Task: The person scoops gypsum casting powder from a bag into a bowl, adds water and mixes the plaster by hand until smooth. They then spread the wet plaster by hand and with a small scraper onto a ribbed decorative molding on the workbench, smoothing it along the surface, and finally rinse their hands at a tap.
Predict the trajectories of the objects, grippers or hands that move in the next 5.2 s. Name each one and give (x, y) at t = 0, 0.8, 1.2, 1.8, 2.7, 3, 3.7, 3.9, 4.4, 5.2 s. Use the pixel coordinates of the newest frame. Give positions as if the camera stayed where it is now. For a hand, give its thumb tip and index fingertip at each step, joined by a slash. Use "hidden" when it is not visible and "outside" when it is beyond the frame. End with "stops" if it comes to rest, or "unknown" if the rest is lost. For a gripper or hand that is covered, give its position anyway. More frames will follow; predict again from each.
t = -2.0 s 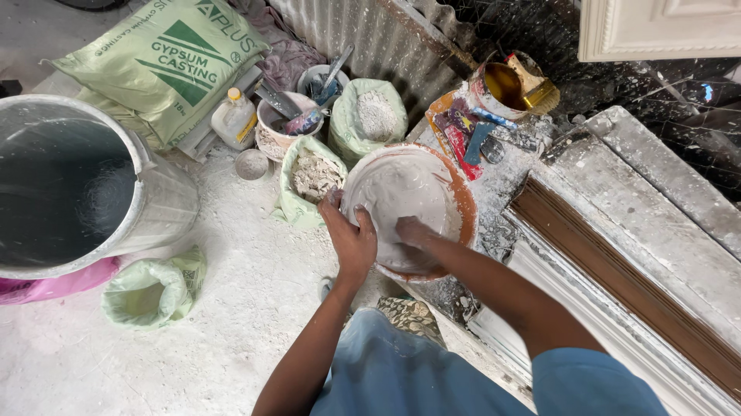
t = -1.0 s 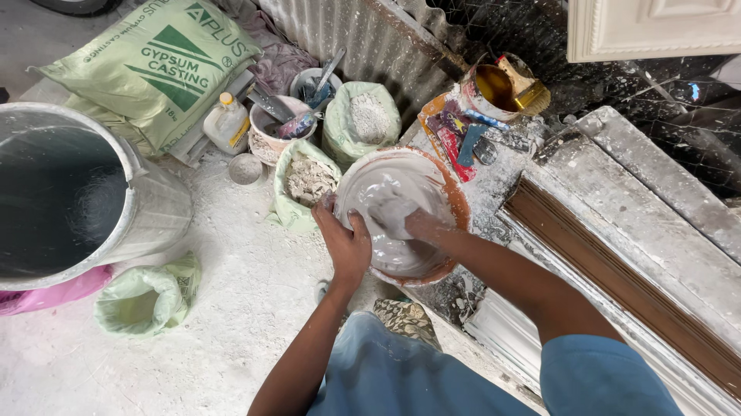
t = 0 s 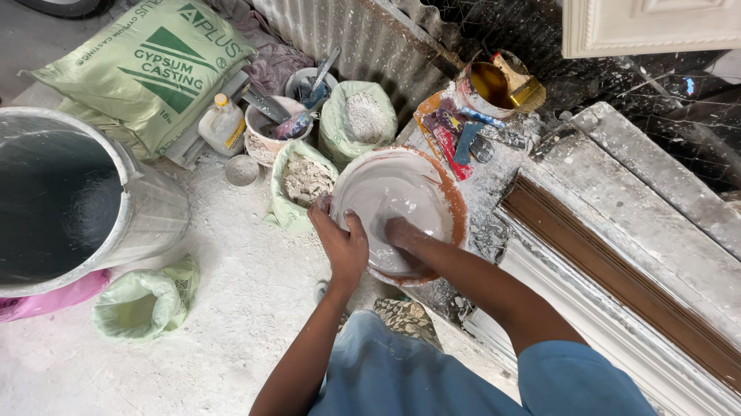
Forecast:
left hand: (349, 213)/(326, 197) (351, 214)/(327, 196) (351, 212)/(327, 193) (347, 211)/(324, 193) (325, 210)/(306, 195) (324, 208)/(304, 193) (327, 207)/(308, 193) (327, 206)/(309, 193) (328, 209)/(311, 195) (328, 210)/(304, 194)
right hand: (376, 236)/(373, 223) (376, 250)/(368, 237) (389, 256)/(379, 243) (394, 253)/(391, 244) (362, 236)/(358, 228) (361, 234)/(358, 228) (386, 217)/(387, 210) (372, 220)/(375, 213) (364, 238)/(363, 231) (369, 229)/(370, 222)

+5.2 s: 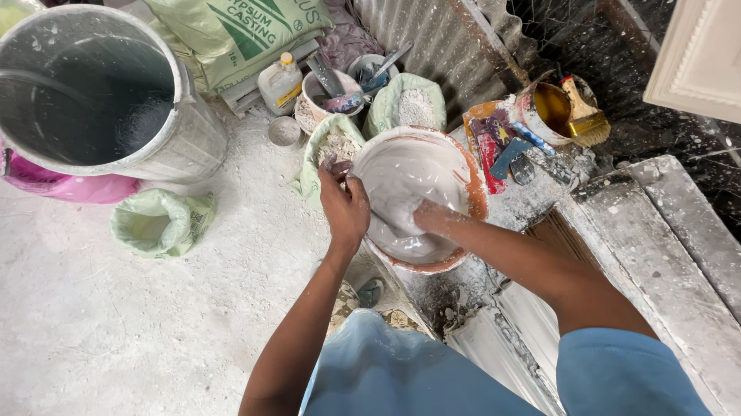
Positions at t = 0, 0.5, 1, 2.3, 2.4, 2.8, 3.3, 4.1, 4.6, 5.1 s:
left hand: (350, 177)/(333, 154) (352, 179)/(334, 156) (353, 179)/(335, 156) (362, 188)/(353, 171) (364, 189)/(353, 172) stops
right hand: (386, 218)/(390, 212) (401, 237)/(412, 232) (424, 221)/(438, 218) (412, 221)/(424, 221) (410, 209)/(422, 210) (389, 238)/(398, 236) (387, 244)/(392, 239) (412, 247)/(414, 232) (402, 215)/(404, 196) (390, 248)/(388, 225)

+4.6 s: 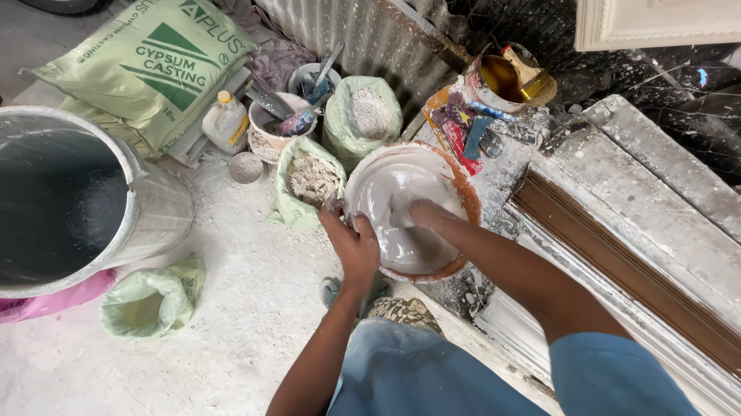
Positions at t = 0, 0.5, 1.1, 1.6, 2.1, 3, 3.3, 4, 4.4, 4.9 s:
left hand: (358, 216)/(334, 201) (358, 217)/(335, 199) (356, 216)/(333, 198) (357, 215)/(332, 195) (358, 215)/(334, 198) (359, 215)/(333, 198) (359, 216)/(334, 201) (357, 213)/(337, 200) (355, 213)/(330, 194) (376, 245)/(362, 226)
right hand: (392, 218)/(387, 199) (391, 253)/(381, 232) (403, 246)/(395, 225) (392, 221)/(385, 203) (389, 242)/(382, 227) (402, 230)/(400, 223) (383, 219)/(383, 214) (408, 186)/(410, 191) (418, 197)/(422, 198) (459, 204)/(455, 190)

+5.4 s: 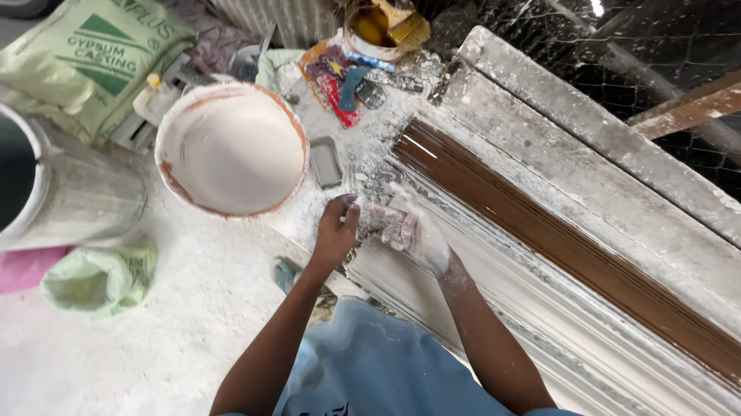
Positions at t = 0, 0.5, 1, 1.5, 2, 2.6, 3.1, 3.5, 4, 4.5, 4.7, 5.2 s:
small rectangular plastic scoop: (326, 162) (326, 162) (326, 162) (326, 162) (333, 162) (247, 137) (249, 153) (262, 165) (262, 132) (372, 128) (402, 133) (411, 140)
left hand: (354, 208)/(356, 200) (367, 234)/(374, 235) (282, 241)/(286, 237) (334, 205)/(316, 190) (330, 179)/(333, 178) (237, 146)/(220, 129) (264, 174)/(262, 152) (247, 163)/(250, 151) (239, 140)/(243, 132) (340, 134)/(343, 129) (373, 135)/(373, 135) (388, 137)/(388, 129)
right hand: (412, 202)/(394, 187) (404, 192)/(372, 182) (381, 193)/(368, 180) (401, 207)/(389, 202) (427, 221)/(417, 218) (380, 215)/(368, 210) (379, 219)/(370, 214) (382, 223)/(373, 218) (400, 218)/(393, 217) (483, 245)/(472, 240) (501, 257)/(491, 251) (512, 269)/(504, 259)

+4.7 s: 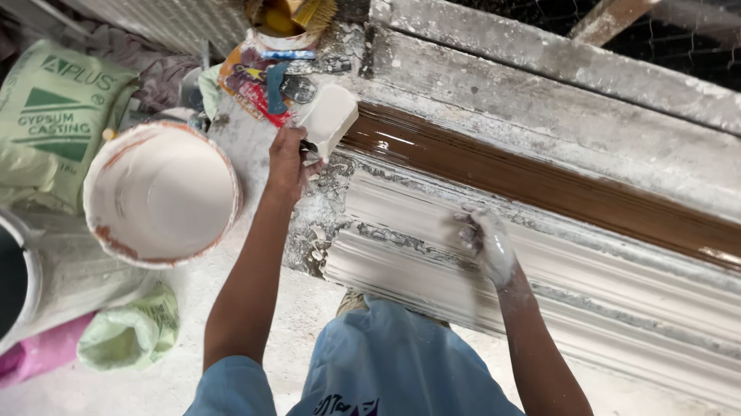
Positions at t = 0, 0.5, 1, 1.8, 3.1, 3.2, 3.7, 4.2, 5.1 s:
small rectangular plastic scoop: (328, 119) (349, 121) (356, 123) (527, 172) outside outside outside outside outside
left hand: (303, 130)/(307, 129) (329, 124)/(328, 115) (337, 126)/(338, 115) (499, 163)/(499, 148) outside outside outside outside outside
right hand: (478, 213)/(467, 209) (492, 222)/(482, 215) (497, 223)/(487, 218) (608, 305)/(596, 292) outside outside outside outside outside

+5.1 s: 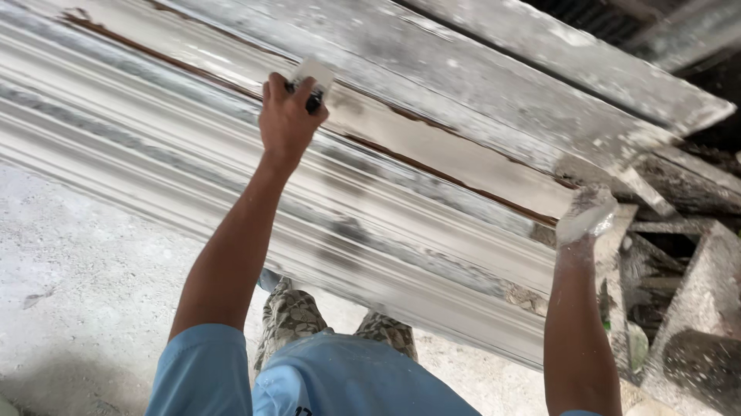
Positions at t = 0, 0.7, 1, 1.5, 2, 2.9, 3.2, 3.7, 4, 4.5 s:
small rectangular plastic scoop: (310, 82) outside outside outside outside outside outside outside outside hidden
left hand: (320, 107)/(313, 80) (62, 2)/outside outside outside outside outside outside outside outside outside
right hand: (616, 189)/(604, 187) (271, 39)/(261, 38) outside outside outside outside outside outside outside outside

